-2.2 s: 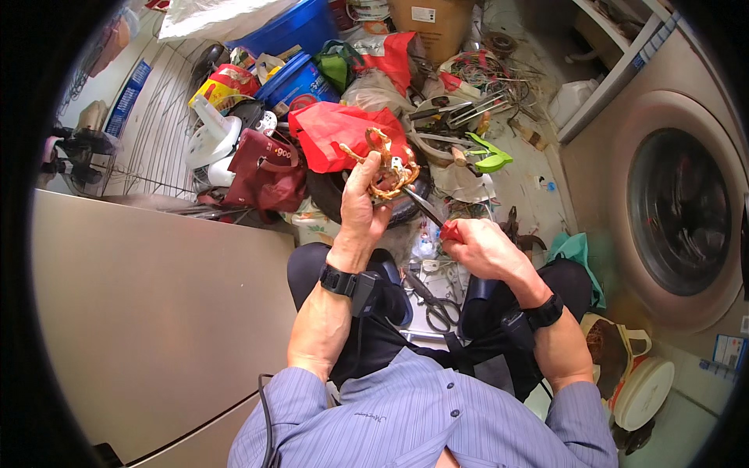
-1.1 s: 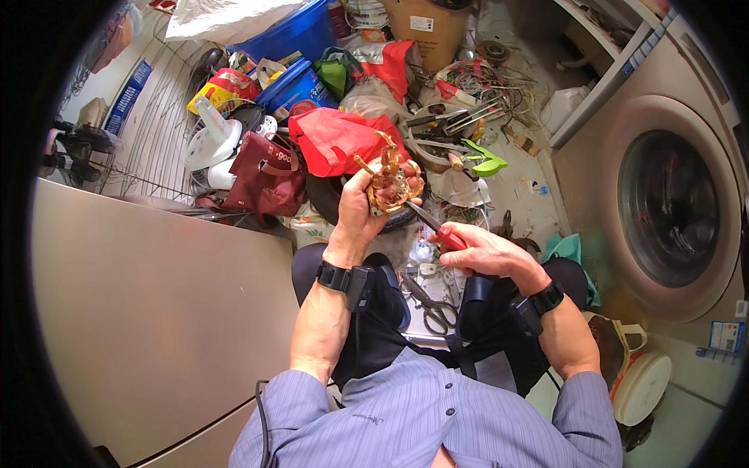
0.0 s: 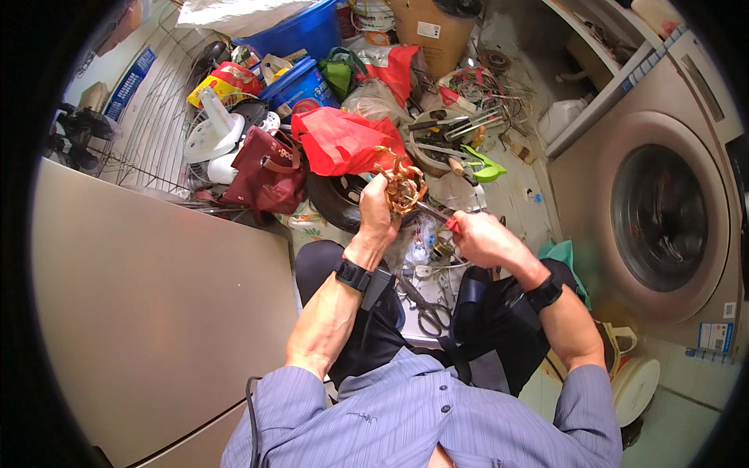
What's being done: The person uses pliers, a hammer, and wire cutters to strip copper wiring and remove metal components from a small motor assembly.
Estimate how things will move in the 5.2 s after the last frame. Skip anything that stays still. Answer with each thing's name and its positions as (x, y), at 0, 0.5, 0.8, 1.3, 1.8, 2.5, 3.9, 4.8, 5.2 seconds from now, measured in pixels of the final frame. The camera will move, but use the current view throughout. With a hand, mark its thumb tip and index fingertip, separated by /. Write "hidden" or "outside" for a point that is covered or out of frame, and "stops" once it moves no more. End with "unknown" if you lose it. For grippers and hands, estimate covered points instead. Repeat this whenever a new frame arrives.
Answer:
small motor stator with copper windings: (403, 188) (399, 184) (395, 173) (395, 182) (388, 174) (414, 196) (412, 189) (398, 176) (395, 187)
red-handled long-nose pliers: (451, 222) (438, 226) (430, 218) (438, 217) (426, 212) (450, 231) (445, 222) (436, 210) (434, 219)
left hand: (384, 170)/(408, 168) (379, 165)/(401, 159) (373, 158)/(397, 151) (369, 166)/(397, 161) (366, 162)/(390, 154) (409, 184)/(421, 182) (395, 169)/(419, 170) (379, 163)/(401, 157) (376, 171)/(398, 165)
right hand: (457, 237)/(461, 231) (430, 239)/(435, 235) (420, 232)/(423, 229) (438, 236)/(441, 231) (419, 232)/(422, 230) (460, 243)/(462, 236) (441, 243)/(456, 237) (439, 215)/(441, 210) (436, 222)/(438, 217)

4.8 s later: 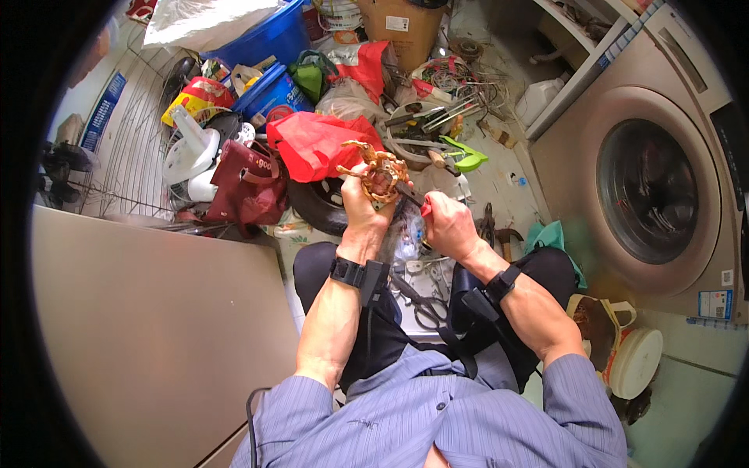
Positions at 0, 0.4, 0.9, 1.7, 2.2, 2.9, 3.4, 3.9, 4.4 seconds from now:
small motor stator with copper windings: (383, 177) (381, 188) (377, 175) (386, 187) (393, 202) (390, 184) (378, 179) (383, 186) (369, 175)
red-handled long-nose pliers: (425, 207) (423, 216) (420, 200) (431, 232) (432, 244) (422, 217) (422, 191) (434, 191) (449, 208)
left hand: (362, 165)/(384, 158) (360, 174)/(382, 166) (355, 166)/(376, 155) (372, 169)/(396, 161) (385, 183)/(408, 175) (373, 169)/(394, 162) (358, 167)/(378, 158) (360, 174)/(385, 167) (346, 166)/(372, 151)
right hand: (428, 211)/(430, 206) (426, 219)/(428, 213) (422, 203)/(423, 197) (428, 247)/(427, 258) (429, 256)/(420, 266) (419, 221)/(422, 223) (427, 190)/(431, 186) (443, 195)/(439, 182) (441, 221)/(447, 222)

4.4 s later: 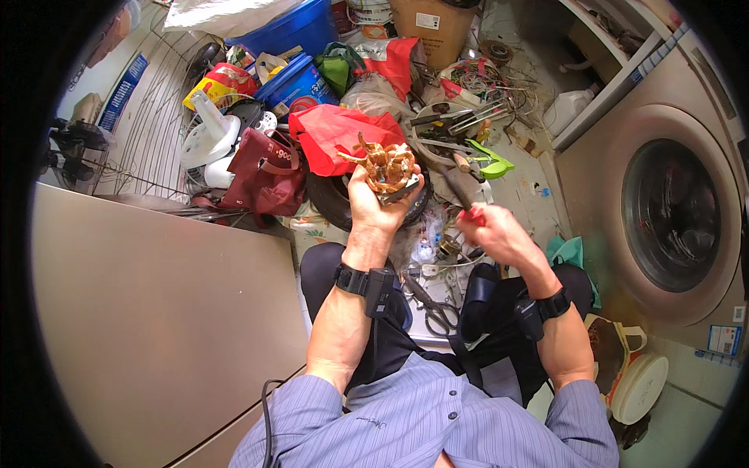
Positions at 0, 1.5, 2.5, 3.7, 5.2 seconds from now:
small motor stator with copper windings: (390, 171) (403, 167) (405, 169) (398, 168) (409, 173)
red-handled long-nose pliers: (470, 212) (442, 241) (445, 234) (455, 235) (451, 241)
left hand: (366, 160)/(393, 146) (376, 154)/(408, 145) (378, 153)/(405, 145) (376, 155)/(405, 145) (382, 155)/(414, 149)
right hand: (460, 224)/(466, 226) (430, 255)/(440, 266) (437, 249)/(443, 251) (450, 252)/(452, 260) (443, 256)/(447, 268)

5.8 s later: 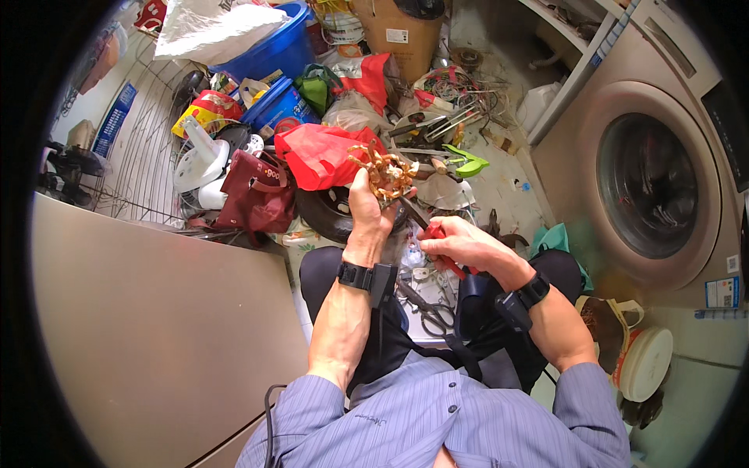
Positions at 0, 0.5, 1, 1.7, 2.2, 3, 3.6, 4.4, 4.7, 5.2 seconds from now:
small motor stator with copper windings: (390, 178) (381, 196) (377, 212) (384, 207) (399, 213) (381, 202) (386, 198) (368, 201) (369, 201) (375, 197)
red-handled long-nose pliers: (431, 230) (435, 248) (431, 249) (430, 241) (442, 245) (429, 242) (423, 238) (410, 237) (406, 237) (419, 237)
left hand: (365, 166)/(389, 158) (354, 176)/(385, 171) (355, 197)/(377, 193) (367, 182)/(388, 188) (386, 189)/(403, 198) (359, 189)/(384, 181) (368, 182)/(382, 178) (351, 186)/(364, 182) (347, 190)/(366, 182) (357, 188)/(377, 182)
right hand: (425, 248)/(429, 248) (435, 268)/(443, 274) (439, 268)/(449, 269) (446, 252)/(448, 251) (467, 260)/(469, 259) (434, 263)/(440, 263) (432, 255)/(434, 252) (410, 250)/(410, 243) (403, 248)/(404, 244) (420, 250)/(421, 247)

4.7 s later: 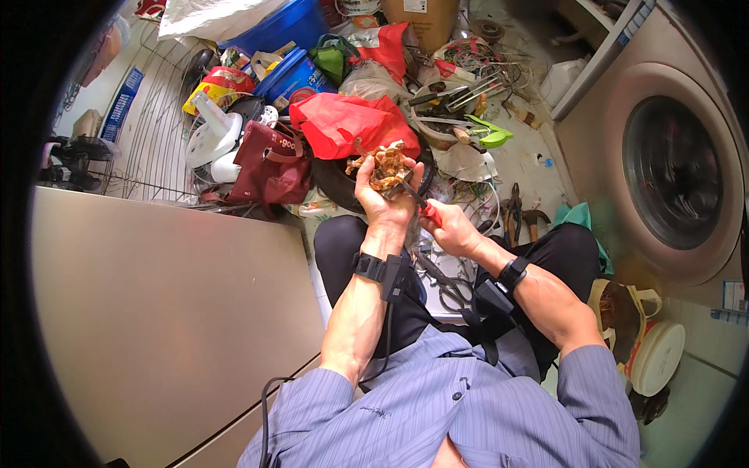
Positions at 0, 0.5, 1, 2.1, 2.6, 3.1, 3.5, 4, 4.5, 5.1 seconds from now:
small motor stator with copper windings: (389, 170) (395, 166) (399, 167) (400, 177) (396, 173) (415, 171) (405, 174) (400, 175) (400, 169) (388, 167)
red-handled long-nose pliers: (427, 208) (441, 208) (442, 200) (442, 206) (436, 201) (456, 199) (442, 199) (438, 208) (426, 211) (439, 202)
left hand: (366, 159)/(386, 150) (376, 157)/(397, 151) (384, 154)/(398, 150) (383, 159)/(398, 156) (381, 157)/(393, 155) (415, 162)/(418, 154) (389, 156)/(402, 156) (381, 160)/(395, 156) (377, 155)/(409, 142) (369, 155)/(383, 149)
right hand: (424, 220)/(425, 215) (441, 222)/(442, 219) (457, 217)/(457, 212) (452, 217)/(452, 212) (443, 220)/(444, 217) (468, 223)/(483, 227) (448, 222)/(452, 219) (435, 230)/(443, 230) (424, 231)/(422, 239) (440, 219)/(445, 219)

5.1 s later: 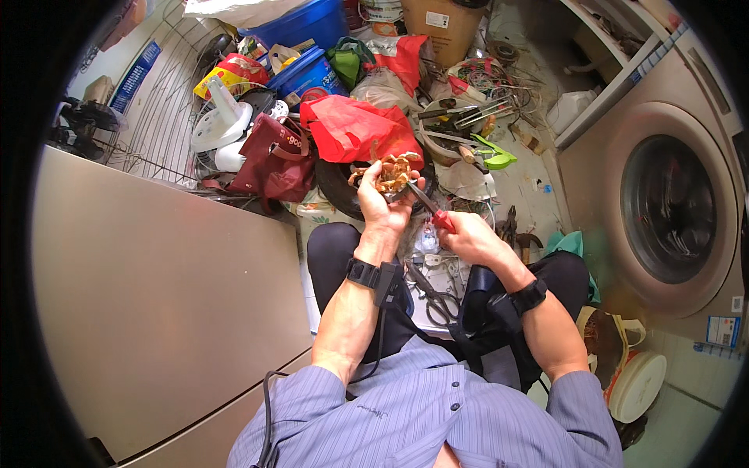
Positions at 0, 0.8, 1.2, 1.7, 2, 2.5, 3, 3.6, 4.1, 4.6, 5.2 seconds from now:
small motor stator with copper windings: (393, 177) (403, 181) (403, 181) (416, 180) (418, 179) (396, 185) (397, 183) (401, 178) (393, 181) (404, 187) (407, 180)
red-handled long-nose pliers: (439, 216) (438, 210) (430, 222) (431, 233) (432, 230) (435, 224) (441, 209) (453, 204) (445, 228) (444, 247) (436, 241)
left hand: (377, 163)/(391, 159) (387, 167)/(402, 166) (391, 167)/(403, 165) (394, 169)/(419, 162) (395, 163)/(422, 156) (384, 168)/(397, 164) (380, 169)/(392, 167) (386, 166)/(397, 157) (367, 164)/(390, 161) (380, 166)/(400, 165) (386, 160)/(401, 159)
right hand: (438, 234)/(443, 234) (446, 221)/(450, 215) (421, 243)/(425, 236) (423, 263)/(433, 263) (430, 246)/(431, 255) (435, 245)/(424, 243) (447, 219)/(447, 212) (462, 214)/(439, 224) (443, 248)/(442, 248) (444, 268)/(451, 277) (431, 257)/(436, 269)

